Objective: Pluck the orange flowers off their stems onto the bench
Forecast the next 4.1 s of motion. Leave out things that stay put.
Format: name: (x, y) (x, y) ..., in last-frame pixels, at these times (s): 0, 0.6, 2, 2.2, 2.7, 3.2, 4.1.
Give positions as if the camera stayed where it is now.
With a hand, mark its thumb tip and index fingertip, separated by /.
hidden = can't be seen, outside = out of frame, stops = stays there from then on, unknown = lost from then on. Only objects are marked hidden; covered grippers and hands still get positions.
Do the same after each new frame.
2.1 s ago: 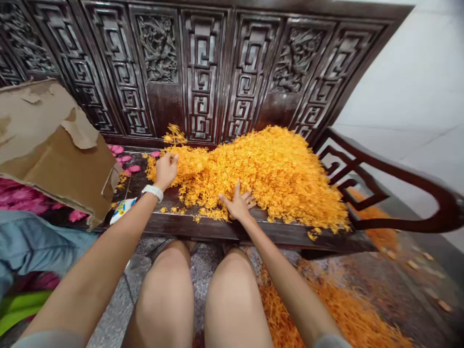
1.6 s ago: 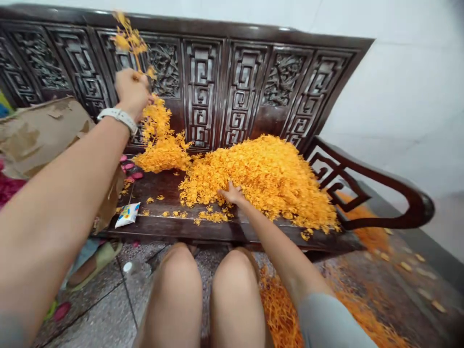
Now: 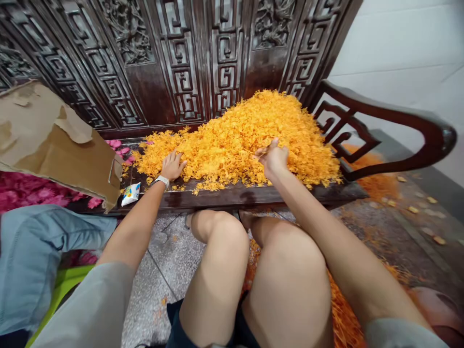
orange flower sprig: hidden hidden (280, 81) (274, 61) (241, 73) (180, 78) (246, 108)
left hand: (186, 160)/(181, 153) (218, 137)/(215, 131) (257, 22)/(270, 62) (279, 49)/(260, 83) (243, 59)/(233, 85) (171, 50)/(186, 78) (257, 101)/(237, 112)

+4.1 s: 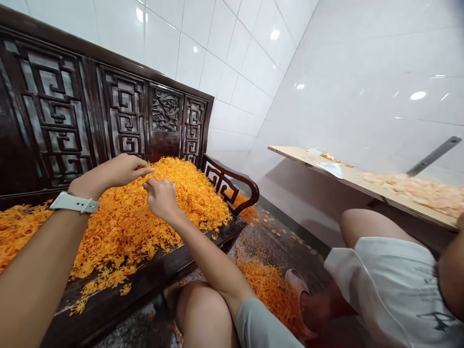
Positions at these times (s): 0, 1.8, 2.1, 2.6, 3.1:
orange flower sprig: (148, 174) (154, 176) (94, 151) (130, 145) (112, 143)
left hand: (157, 170)/(138, 177) (144, 177)/(137, 180) (102, 153)/(101, 158) (144, 166)/(138, 158) (128, 154)/(119, 148)
right hand: (144, 185)/(145, 192) (154, 178)/(155, 171) (154, 167)/(163, 156) (137, 178)/(141, 180) (116, 193)/(135, 204)

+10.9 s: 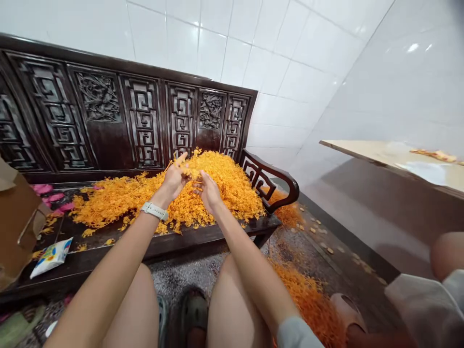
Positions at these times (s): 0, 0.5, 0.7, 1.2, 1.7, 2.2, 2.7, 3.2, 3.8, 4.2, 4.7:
orange flower sprig: (184, 169) (163, 187) (159, 180) (163, 165) (161, 162) (161, 169) (161, 170) (152, 182) (155, 170) (141, 168) (154, 169)
left hand: (190, 165)/(187, 149) (164, 170)/(171, 165) (155, 165)/(159, 162) (174, 175)/(170, 165) (172, 175)/(167, 172) (169, 172)/(162, 172) (165, 176)/(160, 171) (156, 172)/(152, 174) (163, 171)/(159, 172) (147, 171)/(143, 172) (159, 177)/(153, 171)

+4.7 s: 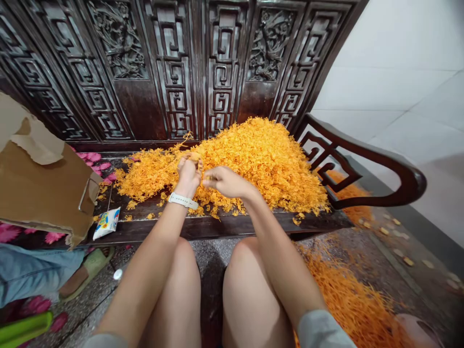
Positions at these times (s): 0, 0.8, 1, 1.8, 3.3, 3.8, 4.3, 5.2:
orange flower sprig: (188, 149) (195, 139) (203, 140) (214, 153) (215, 163) (211, 137) (208, 139) hidden
left hand: (194, 157)/(187, 150) (205, 155)/(200, 155) (209, 157)/(202, 157) (217, 161)/(212, 157) (223, 158)/(215, 165) (209, 148)/(206, 154) (213, 151)/(208, 154) (216, 156)/(219, 160)
right hand: (201, 193)/(210, 199) (201, 166)/(202, 160) (200, 166)/(202, 163) (206, 173)/(216, 175) (222, 148)/(225, 153) (233, 147)/(234, 147) (221, 147)/(219, 158) (237, 153)/(247, 142)

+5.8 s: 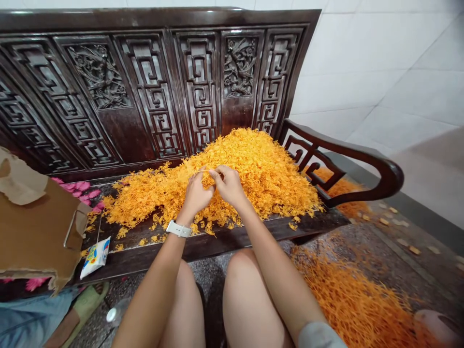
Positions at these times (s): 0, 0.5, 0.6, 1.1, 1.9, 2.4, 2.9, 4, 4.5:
orange flower sprig: (207, 179) (204, 180) (204, 180) (195, 178) (174, 160) (172, 165) (159, 164) (161, 159) (177, 160)
left hand: (214, 185)/(213, 172) (207, 171)/(209, 178) (207, 171)/(208, 177) (200, 171)/(200, 176) (194, 173)/(193, 175) (199, 176)/(198, 179) (172, 163)/(170, 176) (183, 151)/(181, 168) (194, 157)/(186, 172)
right hand: (208, 169)/(214, 181) (199, 178)/(208, 190) (199, 178)/(207, 190) (197, 177)/(206, 173) (204, 177)/(206, 171) (216, 168)/(218, 171) (196, 193)/(198, 196) (215, 166)/(222, 164) (222, 158)/(224, 165)

